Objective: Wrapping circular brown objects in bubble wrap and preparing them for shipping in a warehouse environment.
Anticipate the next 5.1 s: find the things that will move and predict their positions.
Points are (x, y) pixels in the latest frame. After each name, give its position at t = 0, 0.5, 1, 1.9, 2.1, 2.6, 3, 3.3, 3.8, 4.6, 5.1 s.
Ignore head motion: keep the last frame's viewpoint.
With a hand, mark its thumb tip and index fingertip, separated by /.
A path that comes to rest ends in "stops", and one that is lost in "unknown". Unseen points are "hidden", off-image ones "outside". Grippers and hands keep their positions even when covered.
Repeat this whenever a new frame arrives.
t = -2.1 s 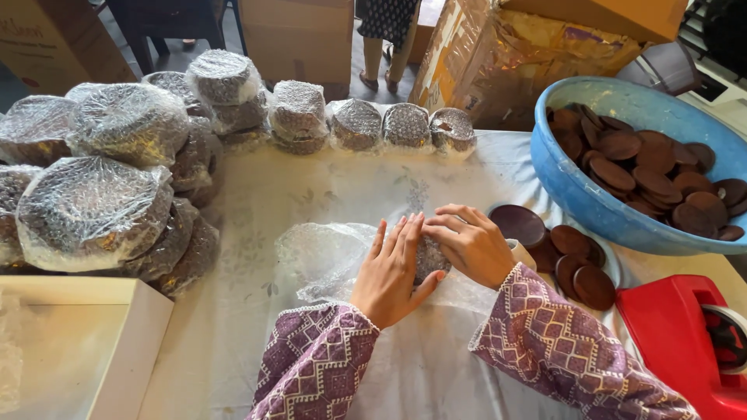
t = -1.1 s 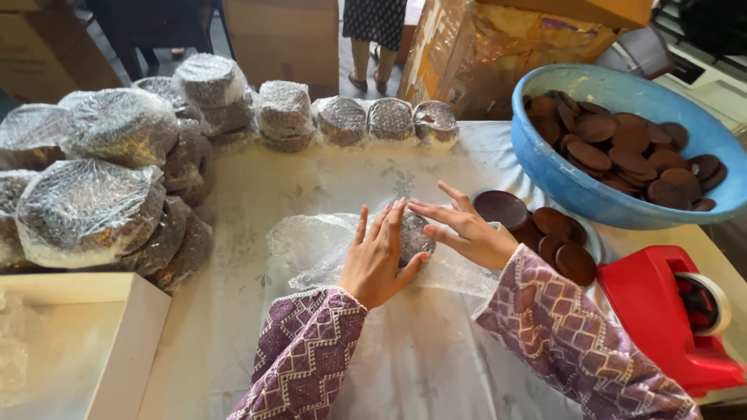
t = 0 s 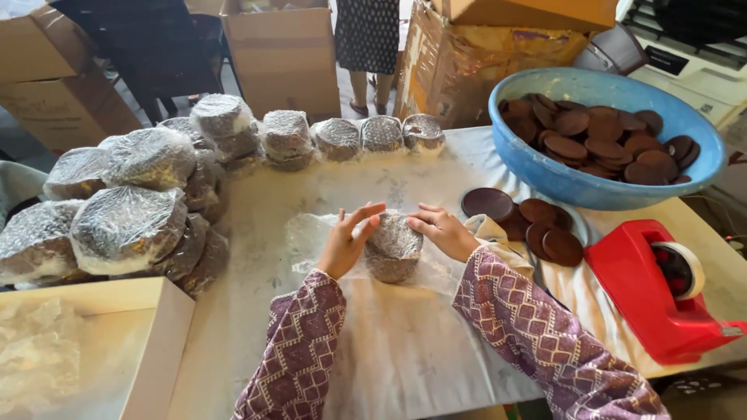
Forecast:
bubble-wrapped stack of brown discs: (393, 246) (392, 243) (395, 238) (391, 237) (390, 238) (389, 236) (389, 236) (379, 236) stops
strip of clear tape: hidden hidden hidden (734, 323) outside (738, 338) (674, 375) (563, 320) (377, 229) (366, 198) (359, 206)
left hand: (385, 233)/(381, 203) (371, 228)/(374, 217) (373, 222)/(377, 211) (368, 221)/(372, 209) (366, 221)/(370, 209) (362, 219)/(367, 207) (362, 219)/(365, 207) (314, 192)/(323, 187) (369, 227)/(375, 225) (352, 205)/(355, 197) (348, 209)/(339, 200)
right hand: (413, 223)/(409, 216) (696, 245)/(704, 241) (725, 309)/(722, 318) (745, 324)/(741, 301) outside (731, 341)/outside (670, 378)/(685, 373) (535, 286)/(544, 275) (380, 228)/(384, 200) (375, 193)/(378, 190) (362, 196)/(368, 193)

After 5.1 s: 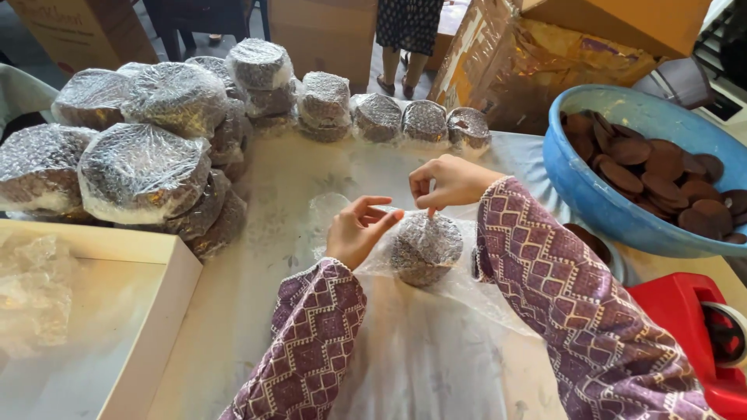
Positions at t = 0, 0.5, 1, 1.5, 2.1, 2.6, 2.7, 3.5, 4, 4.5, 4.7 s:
bubble-wrapped stack of brown discs: (426, 247) (426, 247) (429, 239) (423, 238) (440, 242) (505, 264) (505, 264) (505, 264) (505, 264) (505, 264) (495, 230)
left hand: (398, 215)/(387, 201) (397, 220)/(385, 207) (397, 218)/(384, 218) (398, 217)/(383, 216) (398, 220)/(383, 218) (405, 216)/(391, 202) (429, 259)/(426, 203) (427, 274)/(408, 220) (379, 371)/(410, 346) (413, 301)/(441, 283) (465, 299)/(479, 284)
right hand: (419, 204)/(424, 202) (416, 213)/(417, 207) (417, 191)/(419, 169) (424, 226)/(414, 210) (419, 226)/(416, 212) (484, 167)/(470, 158) (475, 197)/(461, 186) (473, 275)/(487, 233) (516, 310)/(512, 286) (482, 297)/(476, 280) (479, 297)/(475, 283)

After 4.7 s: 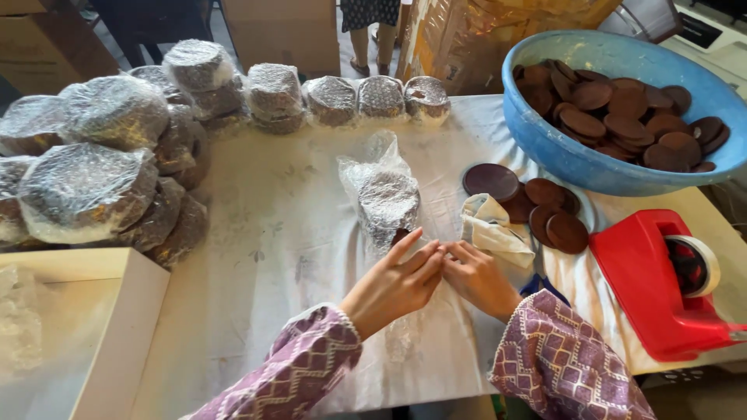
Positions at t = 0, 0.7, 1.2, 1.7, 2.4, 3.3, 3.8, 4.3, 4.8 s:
bubble-wrapped stack of brown discs: (389, 210) (414, 184) (414, 193) (415, 199) (417, 202) (450, 183) (455, 183) (441, 192) (436, 188)
left hand: (422, 276)/(434, 259) (402, 272)/(405, 253) (362, 276)/(360, 267) (398, 305)/(404, 270) (407, 286)/(426, 273) (436, 241)/(454, 212) (426, 242)/(428, 231) (385, 267)/(390, 257) (397, 283)/(419, 248)
right hand: (446, 270)/(439, 257) (439, 269)/(430, 251) (434, 281)/(421, 266) (438, 284)/(431, 272) (442, 284)/(431, 265) (445, 274)/(437, 262) (447, 268)/(437, 255) (443, 273)/(429, 258) (437, 279)/(432, 263)

